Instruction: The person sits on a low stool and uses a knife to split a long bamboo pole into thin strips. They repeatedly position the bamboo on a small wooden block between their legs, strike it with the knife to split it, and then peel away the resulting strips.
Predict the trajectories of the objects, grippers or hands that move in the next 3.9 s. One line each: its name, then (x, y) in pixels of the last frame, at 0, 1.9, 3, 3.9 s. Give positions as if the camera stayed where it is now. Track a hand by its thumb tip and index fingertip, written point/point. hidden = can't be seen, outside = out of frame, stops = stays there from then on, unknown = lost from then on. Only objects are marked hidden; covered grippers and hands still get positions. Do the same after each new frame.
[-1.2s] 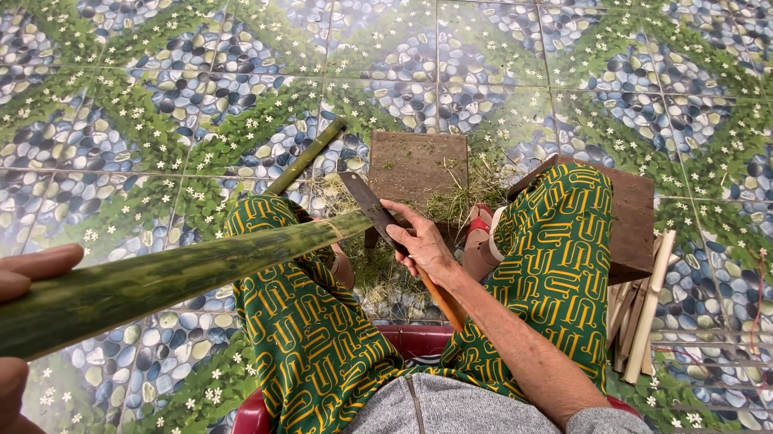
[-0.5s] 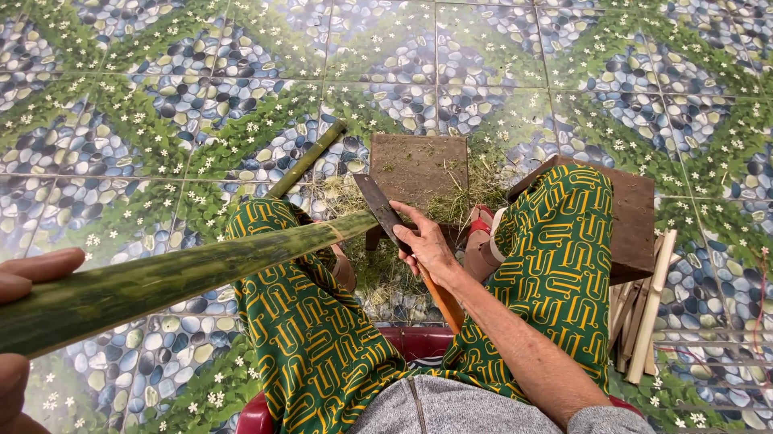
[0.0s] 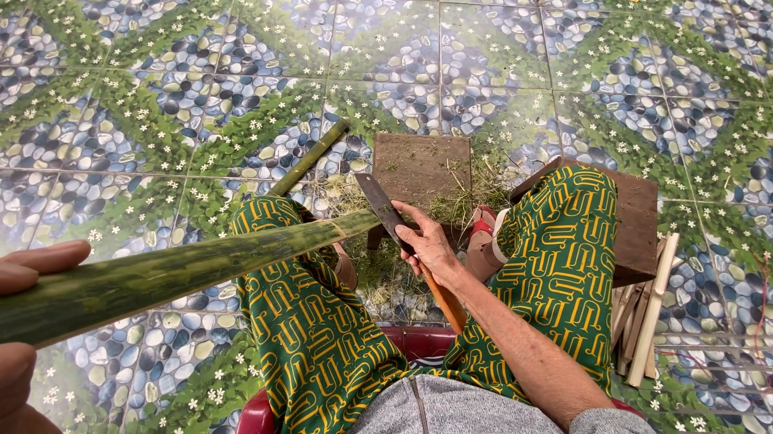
split bamboo slat, green outside and pale inside: (203, 264) (202, 264) (156, 280) outside
knife with dark blade and orange wooden handle: (409, 244) (409, 244) (408, 250) (424, 231)
left hand: (31, 331)/(30, 267) (27, 330)/(28, 267) (16, 326)/(15, 266) (3, 321)/outside
right hand: (397, 229)/(394, 201) (397, 230)/(394, 202) (394, 231)/(389, 208) (418, 216)/(417, 222)

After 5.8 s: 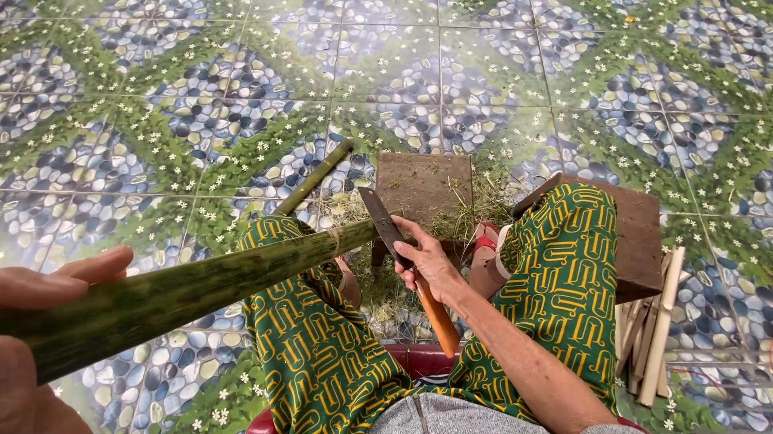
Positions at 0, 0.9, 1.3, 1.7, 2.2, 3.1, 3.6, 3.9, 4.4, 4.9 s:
split bamboo slat, green outside and pale inside: hidden (210, 294) (198, 298) (143, 339) (119, 363) (227, 300) (221, 301) (216, 301) (213, 299) (214, 285)
knife with dark blade and orange wooden handle: (406, 263) (401, 267) (397, 272) (391, 275) (398, 275) (430, 260) (415, 261) (409, 265) (398, 273) (393, 280)
right hand: (398, 246)/(397, 220) (392, 252)/(389, 222) (386, 254)/(380, 223) (380, 259)/(374, 223) (385, 261)/(380, 226) (423, 243)/(422, 225) (403, 249)/(397, 221) (398, 253)/(390, 223) (385, 260)/(373, 227) (379, 268)/(373, 231)

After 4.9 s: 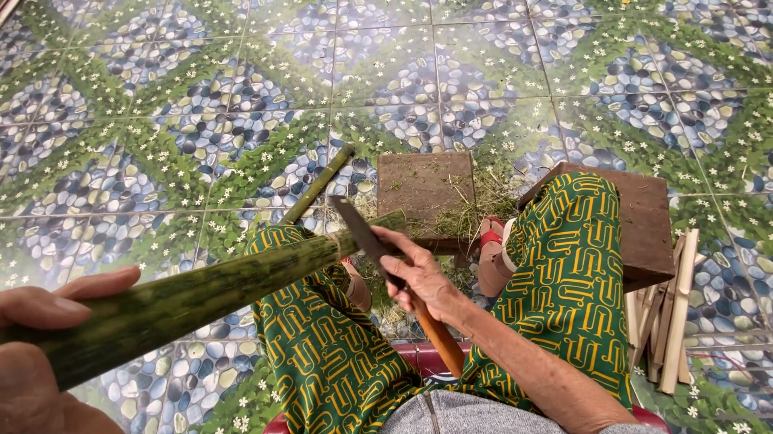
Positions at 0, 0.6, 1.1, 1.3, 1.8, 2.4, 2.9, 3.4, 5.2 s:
split bamboo slat, green outside and pale inside: (215, 291) (210, 288) (200, 299) (195, 297) (204, 303) (211, 301) (214, 308) (235, 318) (313, 322)
knife with dark blade and orange wooden handle: (395, 277) (396, 275) (406, 266) (401, 270) (388, 280) (396, 270) (401, 260) (401, 251) (406, 246)
left hand: (11, 331)/(62, 316) (6, 329)/(55, 308) (88, 348)/(44, 303) (78, 351)/outside (100, 376)/(21, 322) (113, 374)/(10, 293) (108, 357)/(85, 303) (135, 395)/(129, 356) unknown
right hand: (380, 267)/(373, 230) (383, 263)/(376, 230) (396, 253)/(393, 235) (390, 257)/(391, 253) (379, 274)/(377, 267) (385, 259)/(385, 254) (392, 247)/(396, 247) (394, 243)/(400, 242) (385, 248)/(395, 226)

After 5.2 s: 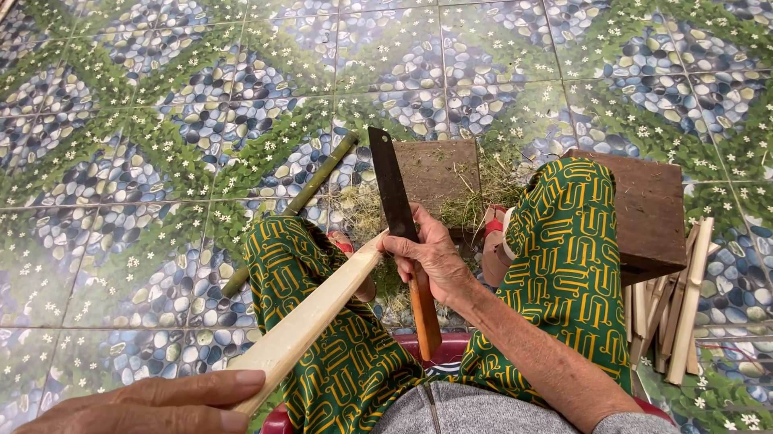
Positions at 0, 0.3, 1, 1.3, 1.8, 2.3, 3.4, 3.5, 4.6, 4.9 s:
split bamboo slat, green outside and pale inside: (312, 316) (301, 307) (302, 304) (301, 305) (225, 288) (330, 263) (271, 241) stops
knife with dark blade and orange wooden handle: (406, 239) (404, 235) (403, 239) (402, 239) (397, 247) (408, 240) (417, 243) (416, 248) (403, 252) (398, 255)
right hand: (384, 241)/(395, 218) (384, 242)/(393, 220) (377, 247)/(390, 225) (377, 248)/(391, 224) (382, 242)/(384, 233) (399, 228)/(399, 216) (404, 226)/(396, 231) (401, 229)/(396, 235) (391, 240)/(387, 251) (387, 245)/(384, 258)

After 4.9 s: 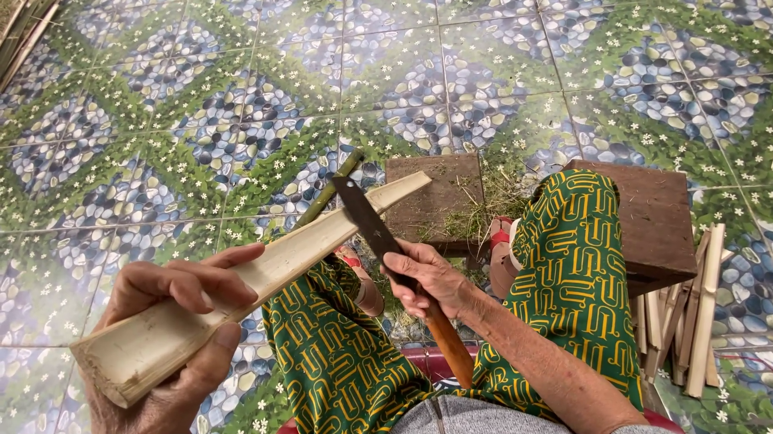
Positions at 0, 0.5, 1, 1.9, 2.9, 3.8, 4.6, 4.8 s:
left hand: (225, 323)/(196, 311) (223, 327)/(192, 314) (224, 325)/(198, 316) (228, 325)/(202, 313) (234, 323)/(210, 312) (241, 322)/(212, 309) (252, 320)/(230, 297) (254, 316)/(230, 298)

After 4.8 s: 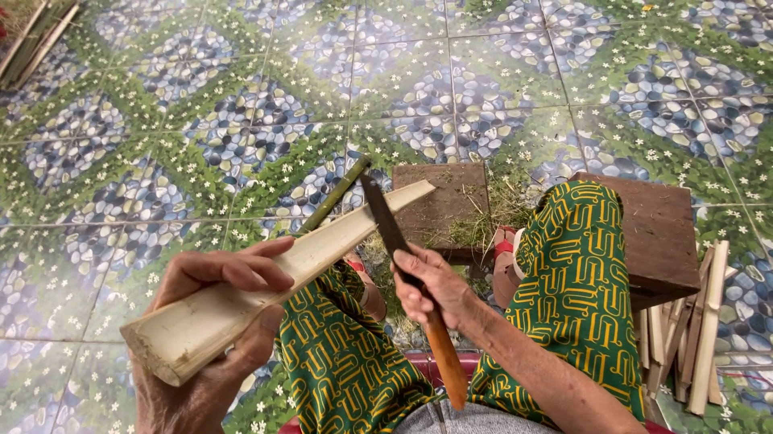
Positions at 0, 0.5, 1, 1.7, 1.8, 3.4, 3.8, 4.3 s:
split bamboo slat, green outside and pale inside: (298, 262) (301, 263) (327, 258) (315, 259) (315, 257) (228, 345) (220, 337) (203, 316)
knife with dark blade and orange wooden handle: (409, 276) (405, 276) (410, 242) (408, 229) (404, 225) (460, 246) (452, 257) (440, 275)
left hand: (272, 307)/(250, 288) (274, 302)/(245, 286) (302, 309)/(285, 292) (285, 314)/(271, 295) (283, 316)/(273, 297) (251, 371)/(243, 316) (223, 347)/(216, 299) (155, 344)/(146, 325)
right hand: (397, 265)/(395, 279) (394, 263)/(389, 274) (380, 241)/(374, 223) (376, 233)/(377, 229) (376, 234)/(378, 230) (445, 242)/(442, 240) unknown

